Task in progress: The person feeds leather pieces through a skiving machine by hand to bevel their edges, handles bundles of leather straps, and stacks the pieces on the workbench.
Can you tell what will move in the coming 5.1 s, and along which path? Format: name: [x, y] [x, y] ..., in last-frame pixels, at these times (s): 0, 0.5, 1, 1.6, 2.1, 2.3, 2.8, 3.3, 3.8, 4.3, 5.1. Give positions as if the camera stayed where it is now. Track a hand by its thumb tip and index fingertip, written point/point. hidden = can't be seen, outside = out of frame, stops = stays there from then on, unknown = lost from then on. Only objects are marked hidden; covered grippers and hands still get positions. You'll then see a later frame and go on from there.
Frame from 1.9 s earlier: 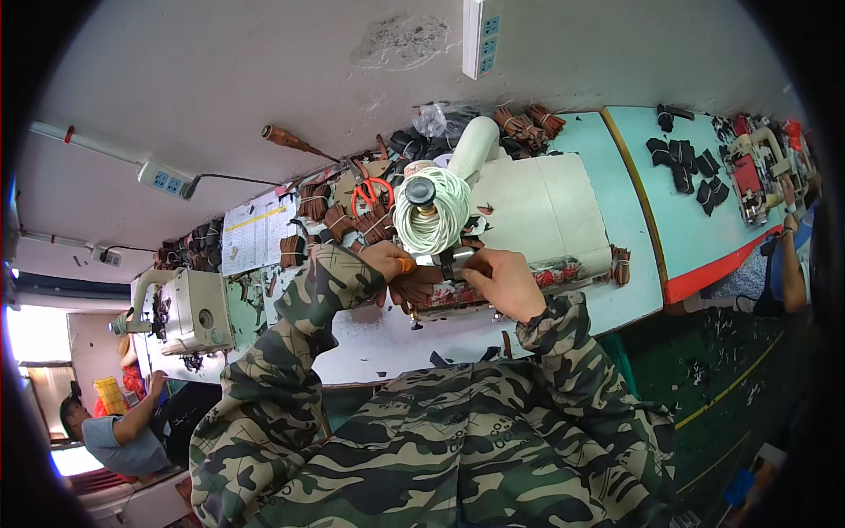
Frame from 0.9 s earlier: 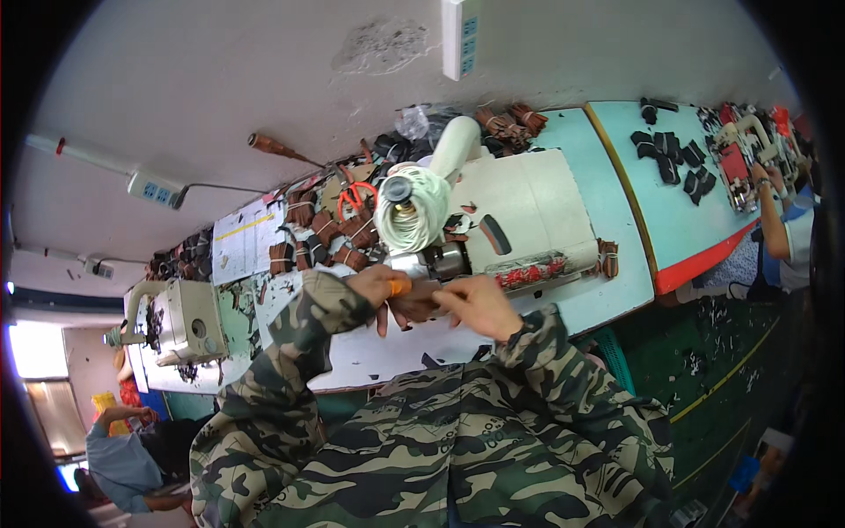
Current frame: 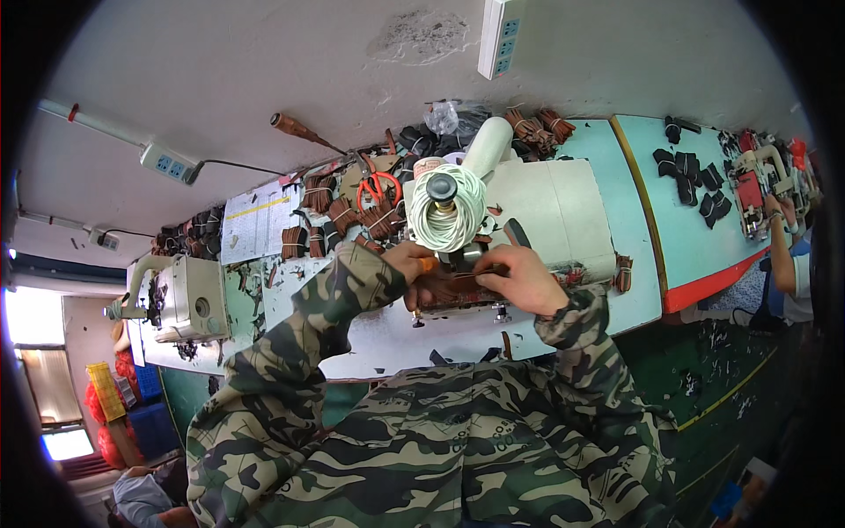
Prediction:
stack of brown and grey leather strips: [442, 284] [445, 280] [460, 284] [474, 279] [468, 285] [467, 276] [464, 284] [491, 250] [492, 232] [546, 238] [539, 235]
dark curved leather strip: [518, 234] [518, 234] [518, 234] [518, 234] [518, 234] [518, 234] [518, 234] [520, 238] [556, 222] hidden hidden
left hand: [431, 263]/[441, 272] [425, 260]/[431, 272] [433, 263]/[441, 271] [426, 260]/[435, 267] [434, 265]/[437, 269] [443, 267]/[445, 266] [439, 268]/[440, 268] [486, 293]/[483, 281] [516, 262]/[521, 251] [534, 246]/[540, 234] [527, 251]/[524, 195]
right hand: [483, 278]/[481, 267] [487, 270]/[487, 258] [481, 283]/[480, 271] [485, 273]/[483, 261] [482, 282]/[479, 272] [484, 271]/[480, 256] [476, 277]/[474, 265] [522, 235]/[528, 225] [554, 237]/[563, 234] [545, 253]/[548, 240] [543, 252]/[556, 234]

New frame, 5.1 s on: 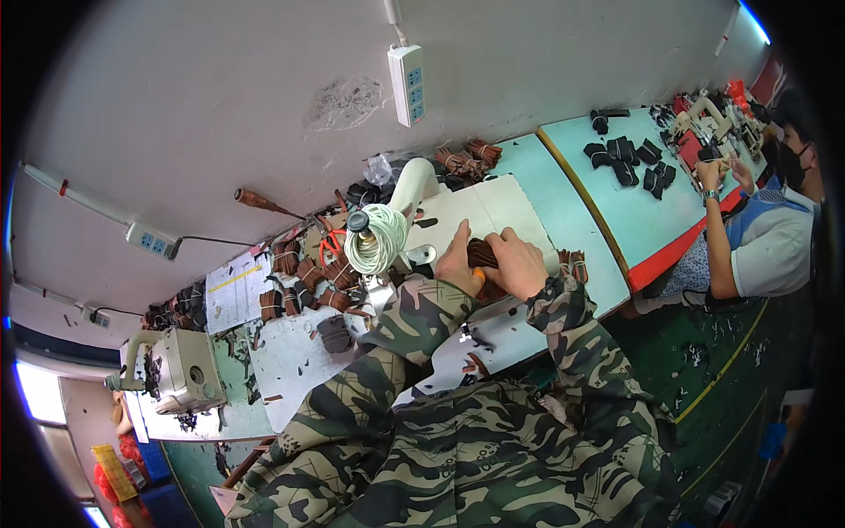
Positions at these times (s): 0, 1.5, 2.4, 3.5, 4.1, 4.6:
stack of brown and grey leather strips: [482, 253] [451, 317] [386, 322] [393, 320] [407, 313] [410, 320]
left hand: [475, 270]/[459, 221] [435, 333]/[431, 318] [373, 303]/[387, 312] [388, 301]/[397, 308] [385, 304]/[397, 311] [382, 303]/[388, 305]
right hand: [490, 268]/[497, 249] [427, 331]/[426, 313] [427, 298]/[431, 292] [437, 303]/[434, 293] [432, 300]/[430, 291] [434, 311]/[427, 301]

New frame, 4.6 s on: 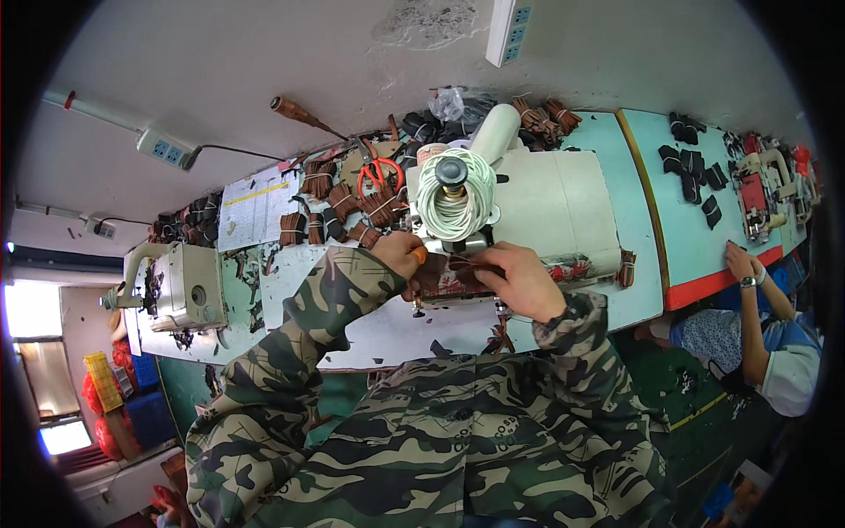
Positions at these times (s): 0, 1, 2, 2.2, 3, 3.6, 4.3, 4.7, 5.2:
stack of brown and grey leather strips: [449, 277] [526, 211] [524, 216] [534, 214] [545, 222] stops
stack of dark-backed brown leather pieces: hidden hidden hidden hidden [356, 273] [353, 276] [336, 351] [342, 348] [330, 328]
left hand: [422, 253]/[427, 255] [426, 259]/[434, 262] [429, 265]/[432, 272] [405, 256]/[411, 252] [359, 294]/[348, 268] [351, 281]/[338, 262] [351, 341]/[363, 343] [351, 329]/[362, 334] [347, 306]/[359, 325]
right hand: [482, 277]/[476, 264] [526, 240]/[531, 218] [530, 249]/[531, 234] [539, 249]/[541, 231] [370, 292]/[370, 281] [364, 279]/[371, 272] [351, 336]/[350, 333] [352, 338]/[351, 334] [354, 316]/[350, 313]

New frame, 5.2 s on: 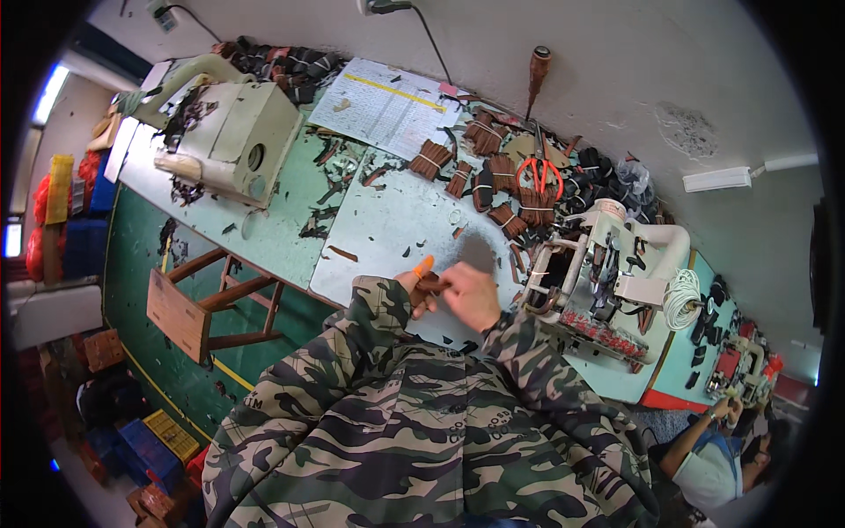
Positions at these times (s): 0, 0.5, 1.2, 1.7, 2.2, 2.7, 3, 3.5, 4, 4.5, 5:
stack of dark-backed brown leather pieces: [425, 288] [385, 197] [462, 279] [526, 350] [511, 319] [529, 338] [533, 322] [571, 337] [569, 322] [546, 291] [550, 293]
left hand: [433, 266]/[433, 291] [379, 202]/[378, 196] [372, 325]/[368, 319] [532, 358]/[528, 349] [491, 329]/[512, 301] [512, 347]/[521, 314] [540, 338]/[539, 328] [562, 343]/[574, 321] [578, 309]/[574, 310] [558, 271]/[545, 280] [564, 273]/[553, 283]
right hand: [450, 286]/[448, 281] [497, 258]/[516, 243] [527, 376]/[550, 367] [515, 371]/[514, 356] [509, 335]/[524, 328] [523, 346]/[538, 338] [554, 356]/[565, 340] [584, 342]/[587, 326] [583, 320]/[585, 315] [592, 305]/[592, 301] [597, 310]/[598, 302]

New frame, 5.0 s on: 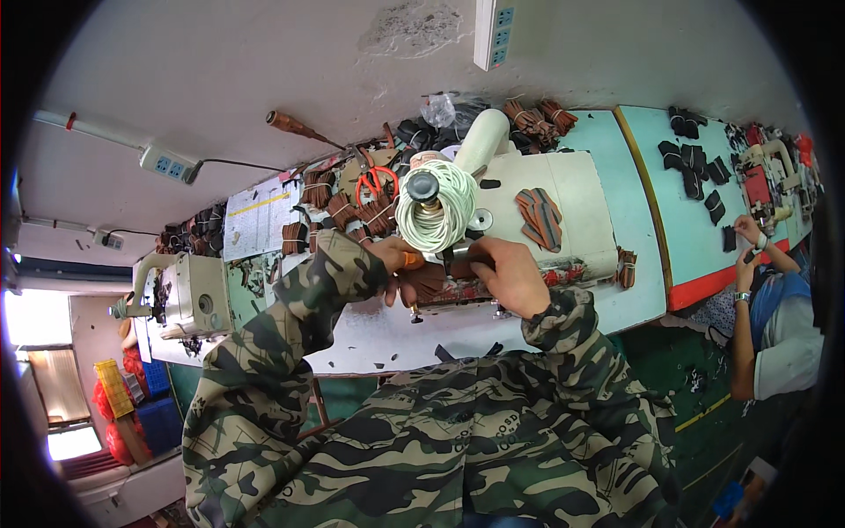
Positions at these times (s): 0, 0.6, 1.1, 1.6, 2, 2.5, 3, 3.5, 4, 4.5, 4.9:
stack of dark-backed brown leather pieces: [422, 281] [444, 283] [445, 278] [465, 277] [462, 279] [468, 278] [447, 294] [453, 293] [456, 298] [454, 298] [448, 311]
left hand: [419, 255]/[425, 270] [427, 255]/[434, 268] [421, 256]/[429, 264] [416, 259]/[424, 267] [423, 258]/[433, 268] [430, 272]/[433, 275] [467, 313]/[443, 273] [443, 305]/[436, 280] [448, 314]/[446, 292] [448, 314]/[448, 292] [452, 326]/[456, 297]
right hand: [476, 267]/[476, 257] [477, 272]/[474, 260] [480, 270]/[479, 256] [484, 269]/[483, 256] [482, 274]/[477, 260] [479, 271]/[475, 255] [450, 314]/[449, 290] [438, 308]/[443, 282] [452, 324]/[470, 277] [447, 314]/[463, 281] [451, 314]/[453, 295]

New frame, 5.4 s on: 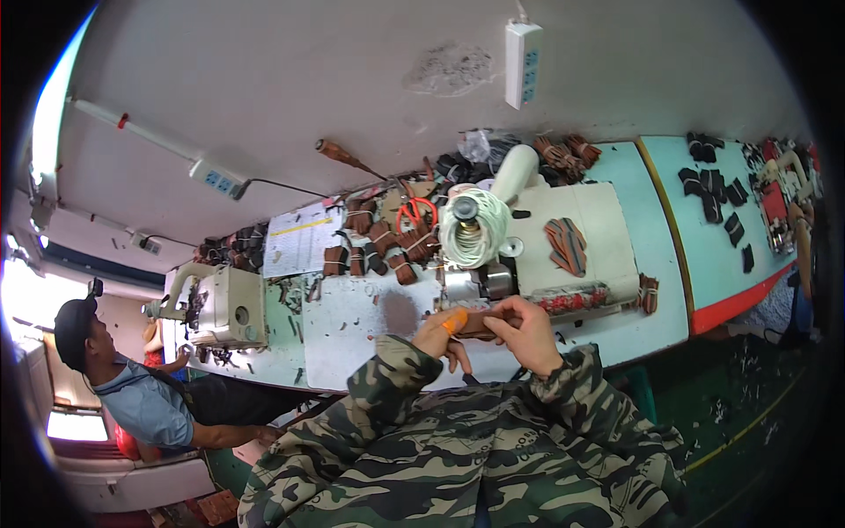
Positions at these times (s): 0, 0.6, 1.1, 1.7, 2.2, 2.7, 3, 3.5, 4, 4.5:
stack of dark-backed brown leather pieces: [474, 323] [466, 306] [476, 308] [473, 307] [479, 309] [483, 304] [485, 304] [517, 284] [562, 236] [565, 235]
left hand: [460, 311]/[478, 315] [447, 285]/[463, 290] [463, 288]/[469, 298] [461, 281]/[466, 286] [464, 285]/[470, 294] [456, 287]/[466, 294] [444, 284]/[455, 288] [456, 292]/[463, 297] [451, 299]/[455, 304] [471, 286]/[474, 295]
right hand: [490, 317]/[492, 311] [497, 292]/[505, 287] [502, 298]/[502, 288] [504, 299]/[504, 290] [501, 302]/[502, 290] [503, 297]/[505, 285] [523, 309]/[518, 299] [533, 285]/[531, 262] [561, 287]/[564, 260] [496, 293]/[502, 282]

